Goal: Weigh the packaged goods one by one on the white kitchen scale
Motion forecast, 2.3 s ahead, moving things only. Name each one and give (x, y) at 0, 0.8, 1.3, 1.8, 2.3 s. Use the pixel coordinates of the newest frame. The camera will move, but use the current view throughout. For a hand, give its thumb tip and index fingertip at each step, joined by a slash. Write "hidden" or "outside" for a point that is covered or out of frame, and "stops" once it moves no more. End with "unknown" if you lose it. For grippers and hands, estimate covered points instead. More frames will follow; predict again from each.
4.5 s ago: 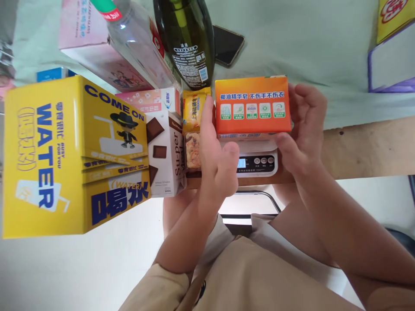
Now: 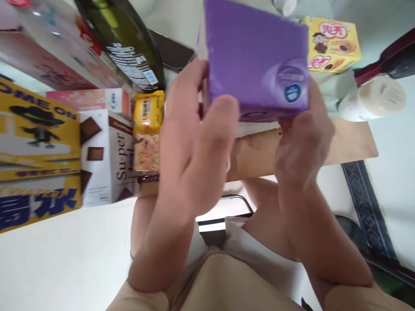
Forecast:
purple tissue pack: (255, 62) (171, 101) (171, 101) (171, 101) (184, 99)
left hand: (241, 99)/(235, 64) (68, 113)/(102, 120) (95, 115)/(130, 132) (135, 122)/(141, 114) (157, 131)/(158, 110)

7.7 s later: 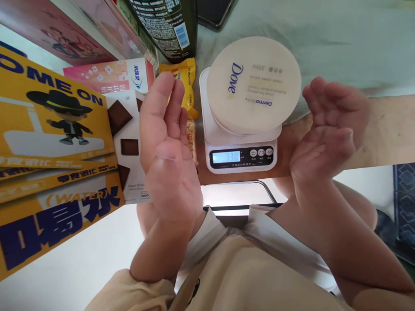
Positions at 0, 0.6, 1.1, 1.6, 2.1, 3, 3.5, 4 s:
white Dove cream jar: (254, 87) (254, 87) (254, 87) (254, 87) (257, 87) (250, 94) (272, 111) hidden
left hand: (165, 119)/(185, 77) (157, 122)/(179, 79) (161, 124)/(197, 73) (215, 123)/(209, 78) (211, 149)/(206, 82) (223, 160)/(219, 83) unknown
right hand: (344, 134)/(335, 88) (334, 132)/(330, 89) (332, 132)/(325, 89) (324, 131)/(321, 88) (241, 144)/(298, 45) (223, 140)/(270, 52) (234, 157)/(306, 62) unknown

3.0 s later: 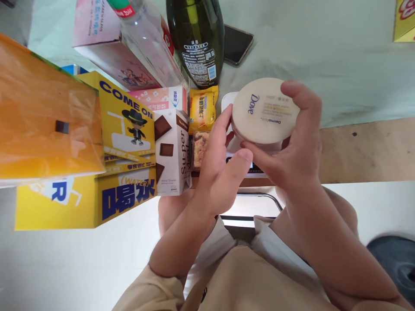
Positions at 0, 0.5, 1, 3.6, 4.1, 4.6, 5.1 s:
white Dove cream jar: (265, 113) (280, 118) outside hidden hidden hidden hidden
yellow cream puff box: (405, 21) (405, 21) (405, 21) outside hidden (256, 114) (253, 105)
right hand: (241, 146)/(278, 87) (251, 158)/(302, 95) unknown

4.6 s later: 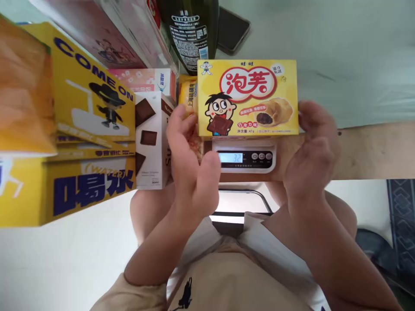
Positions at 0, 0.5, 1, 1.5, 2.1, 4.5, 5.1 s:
yellow cream puff box: (248, 98) (245, 87) (245, 87) (245, 87) (245, 87) outside outside
left hand: (213, 159)/(193, 103) (202, 178)/(203, 139) (186, 170)/(192, 149) (192, 142)/(196, 110) (228, 170)/(219, 104) (372, 167)/(356, 178) (368, 169)/(353, 181)
right hand: (313, 142)/(306, 104) (365, 143)/(343, 106) (346, 145)/(329, 109) (346, 144)/(330, 110) (337, 148)/(319, 113) outside outside

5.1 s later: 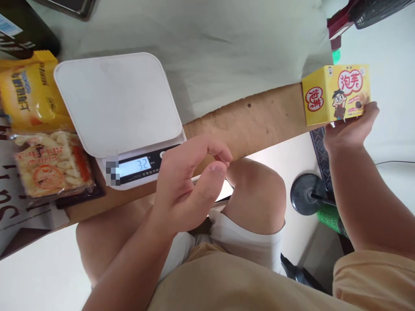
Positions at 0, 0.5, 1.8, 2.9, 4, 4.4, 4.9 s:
yellow cream puff box: (337, 94) (333, 100) hidden hidden hidden hidden (262, 130)
clear-wrapped pastry snack: (52, 164) (52, 164) (20, 168) (126, 118) (100, 117) (119, 113) (159, 66)
right hand: (365, 105)/(349, 99) (366, 103)/(347, 96) (53, 206)/outside (156, 148)/(107, 104) (133, 158)/(102, 129) (135, 167)/(111, 136) (168, 110)/(168, 89)

